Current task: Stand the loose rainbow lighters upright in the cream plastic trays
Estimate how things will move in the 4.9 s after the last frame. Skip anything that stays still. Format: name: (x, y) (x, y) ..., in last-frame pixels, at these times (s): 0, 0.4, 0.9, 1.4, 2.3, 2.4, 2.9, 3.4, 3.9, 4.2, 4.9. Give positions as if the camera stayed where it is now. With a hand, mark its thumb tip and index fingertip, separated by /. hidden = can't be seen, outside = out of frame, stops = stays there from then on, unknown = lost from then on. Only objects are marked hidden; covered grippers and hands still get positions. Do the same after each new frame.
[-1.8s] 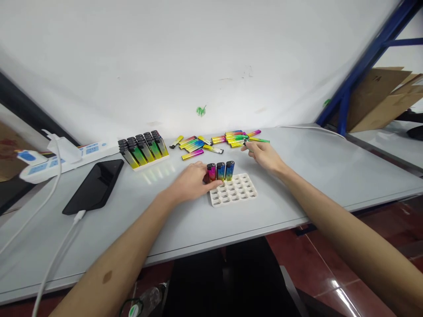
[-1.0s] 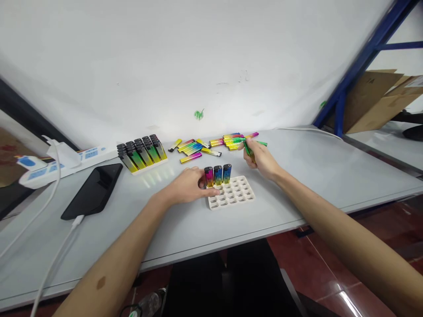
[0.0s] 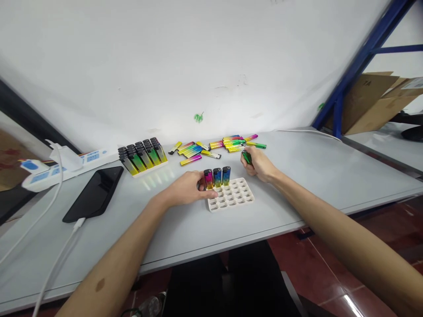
green and yellow lighter: (247, 158) (245, 157) (236, 170) (235, 174) stops
green and yellow lighter: (257, 145) (257, 145) (257, 145) (257, 145) (264, 140) (250, 146) (248, 154) (249, 154) (250, 154) (248, 154) (239, 169)
left hand: (221, 195)/(203, 189) (219, 195)/(203, 189) (220, 192)/(205, 189) (219, 188)/(206, 188) (214, 187)/(206, 187) stops
right hand: (243, 147)/(248, 164) (244, 143)/(237, 159) (234, 165)/(231, 165) (233, 170)/(233, 171) (259, 138)/(265, 138) (247, 144)/(252, 146) (246, 139)/(250, 160) (246, 144)/(253, 161) (247, 144)/(253, 159) (245, 141)/(244, 158) (239, 166)/(243, 168)

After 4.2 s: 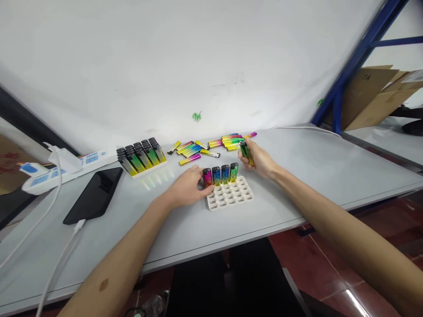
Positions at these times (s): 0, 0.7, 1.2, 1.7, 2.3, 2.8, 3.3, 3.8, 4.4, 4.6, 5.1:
green and yellow lighter: (247, 152) (238, 167) (239, 167) (242, 171) stops
silver and gold lighter: (233, 148) (233, 148) (233, 148) (233, 148) (238, 151) (244, 143) (252, 154) (256, 147) (254, 149) (254, 150) (255, 144)
left hand: (214, 186)/(204, 187) (214, 186)/(205, 188) (214, 186)/(205, 188) (214, 186)/(204, 187) (215, 186)/(203, 188) (214, 186)/(203, 188) (215, 186)/(203, 187) (216, 187)/(202, 187) (216, 204)/(203, 187) stops
right hand: (244, 139)/(243, 156) (238, 164)/(242, 166) (240, 168)/(243, 164) (248, 173)/(240, 169) (246, 153)/(247, 149) (250, 139)/(250, 146) (246, 139)/(245, 147) (254, 132)/(254, 151) (251, 135)/(256, 153) (250, 137)/(257, 153) (255, 133)/(250, 146)

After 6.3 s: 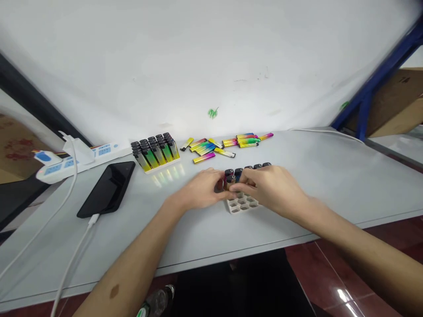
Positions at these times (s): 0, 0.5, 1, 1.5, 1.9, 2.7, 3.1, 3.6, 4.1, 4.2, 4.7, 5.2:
cream plastic tray: (245, 202) (245, 202) (245, 202) (245, 202) (245, 202) (245, 202) (245, 202) (245, 202) (245, 202) (245, 202) (252, 196) (246, 207)
green and yellow lighter: (256, 174) (256, 174) (256, 174) (256, 174) (256, 174) (256, 174) (256, 174) (256, 174) (256, 174) (256, 174) (256, 174) (256, 185)
green and yellow lighter: (264, 172) (264, 172) (264, 172) (264, 172) (264, 172) (264, 172) (264, 172) (264, 172) (264, 172) (264, 172) (264, 172) (267, 184)
silver and gold lighter: (225, 152) (225, 152) (245, 151) (257, 154) (262, 150) (259, 150) (256, 151) (270, 145) (239, 181) (238, 181) (238, 182) (236, 189)
left hand: (239, 196)/(222, 191) (237, 194)/(222, 191) (237, 194)/(222, 190) (237, 193)/(221, 190) (236, 193)/(221, 190) (236, 192)/(221, 190) (236, 194)/(221, 190) (236, 194)/(224, 191) (239, 196)/(226, 192) (239, 195)/(226, 192) (241, 191)/(231, 186) (235, 201)/(229, 191)
right hand: (233, 184)/(249, 187) (233, 158)/(236, 154) (247, 144)/(251, 146) (252, 138)/(252, 145) (263, 130)/(258, 153) (257, 135)/(261, 153) (257, 134)/(253, 150) (272, 137)/(276, 128) (238, 181)/(240, 175) (237, 181)/(240, 176) (265, 140)/(260, 151) (222, 163)/(216, 156)

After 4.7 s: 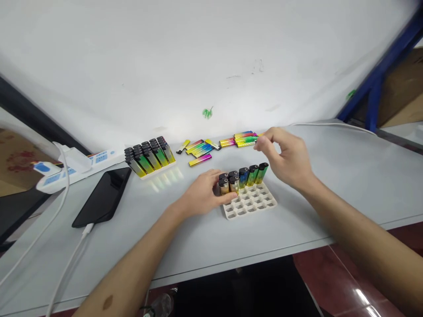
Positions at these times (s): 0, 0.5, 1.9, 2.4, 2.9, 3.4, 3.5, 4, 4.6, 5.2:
cream plastic tray: (249, 200) (242, 213) (242, 212) (243, 212) (242, 211) (237, 196) (237, 196) (238, 198) stops
green and yellow lighter: (252, 175) (252, 189) (250, 187) (251, 187) (250, 186) (239, 170) hidden hidden hidden (242, 175)
green and yellow lighter: (262, 173) (264, 187) (261, 186) (262, 186) (260, 185) hidden hidden hidden hidden (252, 173)
silver and gold lighter: (224, 187) (220, 194) (218, 193) (219, 193) (218, 192) (212, 183) stops
silver and gold lighter: (234, 185) (232, 193) (229, 190) (228, 191) (228, 190) (221, 179) (222, 179) (222, 180) (222, 180) (223, 183)
pink and yellow lighter: (200, 159) (200, 159) (264, 153) (264, 152) (262, 153) (256, 160) (247, 168) (238, 180) (238, 179) (233, 182)
left hand: (238, 195)/(227, 190) (230, 206)/(225, 196) (231, 202)/(225, 196) (237, 206)/(228, 193) (235, 200)/(223, 193) (230, 190)/(223, 179) (231, 191)/(224, 179) (233, 194)/(226, 183) (235, 190)/(224, 183) (235, 191)/(221, 187)
right hand: (259, 140)/(256, 152) (219, 165)/(213, 157) (260, 139)/(265, 157) (259, 139)/(264, 157) (259, 137)/(254, 152) (254, 156)/(257, 140) (243, 168)/(249, 150) (233, 177)/(236, 171) (234, 174)/(238, 173) (282, 128)/(273, 132)

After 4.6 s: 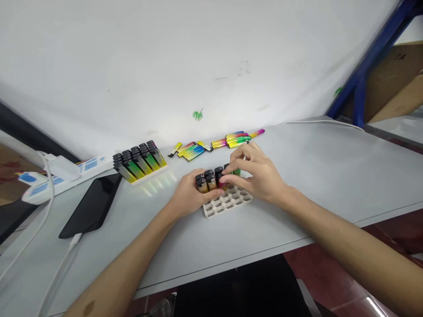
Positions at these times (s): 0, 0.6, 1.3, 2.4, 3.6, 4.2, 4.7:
cream plastic tray: (227, 201) (226, 202) (221, 219) (220, 219) (223, 217) (222, 198) (222, 198)
green and yellow lighter: hidden (231, 177) (235, 193) (234, 193) (235, 191) (224, 171) hidden
green and yellow lighter: hidden (240, 175) (244, 193) (243, 194) (245, 191) (232, 169) (233, 168)
silver and gold lighter: (202, 186) (204, 187) (205, 196) (205, 195) (202, 194) (199, 183) (199, 183)
silver and gold lighter: (211, 182) (213, 185) (214, 196) (214, 195) (212, 193) (208, 180) (207, 181)
pink and yellow lighter: (222, 182) (223, 184) (224, 198) (223, 197) (223, 194) (217, 178) (216, 179)
silver and gold lighter: (176, 149) (176, 149) (176, 149) (195, 137) (246, 152) (245, 148) (225, 175)
left hand: (225, 192)/(215, 186) (225, 194)/(211, 190) (223, 211)/(214, 201) (222, 211)/(215, 200) (225, 207)/(212, 198) (219, 187)/(205, 185) (221, 188)/(210, 182)
right hand: (221, 177)/(225, 176) (267, 129)/(260, 133) (189, 157)/(184, 150) (190, 143)/(191, 139) (245, 139)/(250, 158) (242, 141)/(242, 149) (226, 176)/(228, 168)

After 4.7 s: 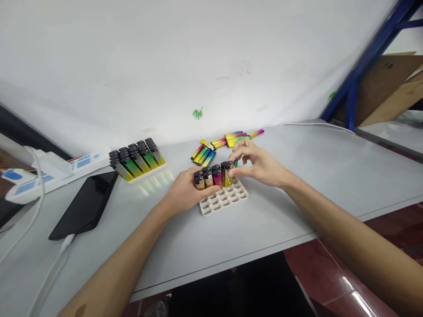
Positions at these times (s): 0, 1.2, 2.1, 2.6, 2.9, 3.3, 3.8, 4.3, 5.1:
cream plastic tray: (223, 197) (224, 198) (229, 214) (230, 214) (230, 214) (230, 213) (231, 213) (221, 196) (218, 192)
green and yellow lighter: (234, 167) (233, 171) (249, 186) (250, 185) (250, 185) (250, 186) (250, 185) (232, 167) hidden
silver and gold lighter: (200, 182) (200, 183) (208, 194) (208, 194) (207, 193) (207, 194) (206, 193) (197, 181) (195, 177)
silver and gold lighter: (208, 180) (209, 180) (218, 192) (218, 192) (217, 192) (218, 192) (217, 191) (206, 178) (204, 175)
pink and yellow lighter: (217, 178) (218, 178) (229, 194) (228, 194) (228, 194) (228, 193) (228, 193) (216, 176) (212, 172)
silver and gold lighter: (226, 174) (226, 176) (238, 193) (239, 192) (239, 193) (238, 193) (239, 193) (225, 175) (220, 171)
blue and yellow lighter: (210, 158) (210, 158) (223, 164) (230, 150) (239, 153) (238, 154) (238, 154) (235, 149) (231, 165)
left hand: (222, 187)/(211, 181) (221, 189)/(210, 185) (230, 205)/(215, 198) (230, 205)/(214, 198) (230, 204)/(215, 197) (230, 204)/(216, 196) (229, 203)/(217, 196) (218, 185)/(207, 182) (216, 181)/(205, 181)
right hand: (228, 175)/(230, 167) (231, 162)/(231, 159) (221, 163)/(230, 163) (228, 157)/(224, 152) (233, 141)/(237, 158) (234, 143)/(243, 159) (232, 141)/(243, 159) (232, 143)/(232, 148) (232, 168)/(235, 161)

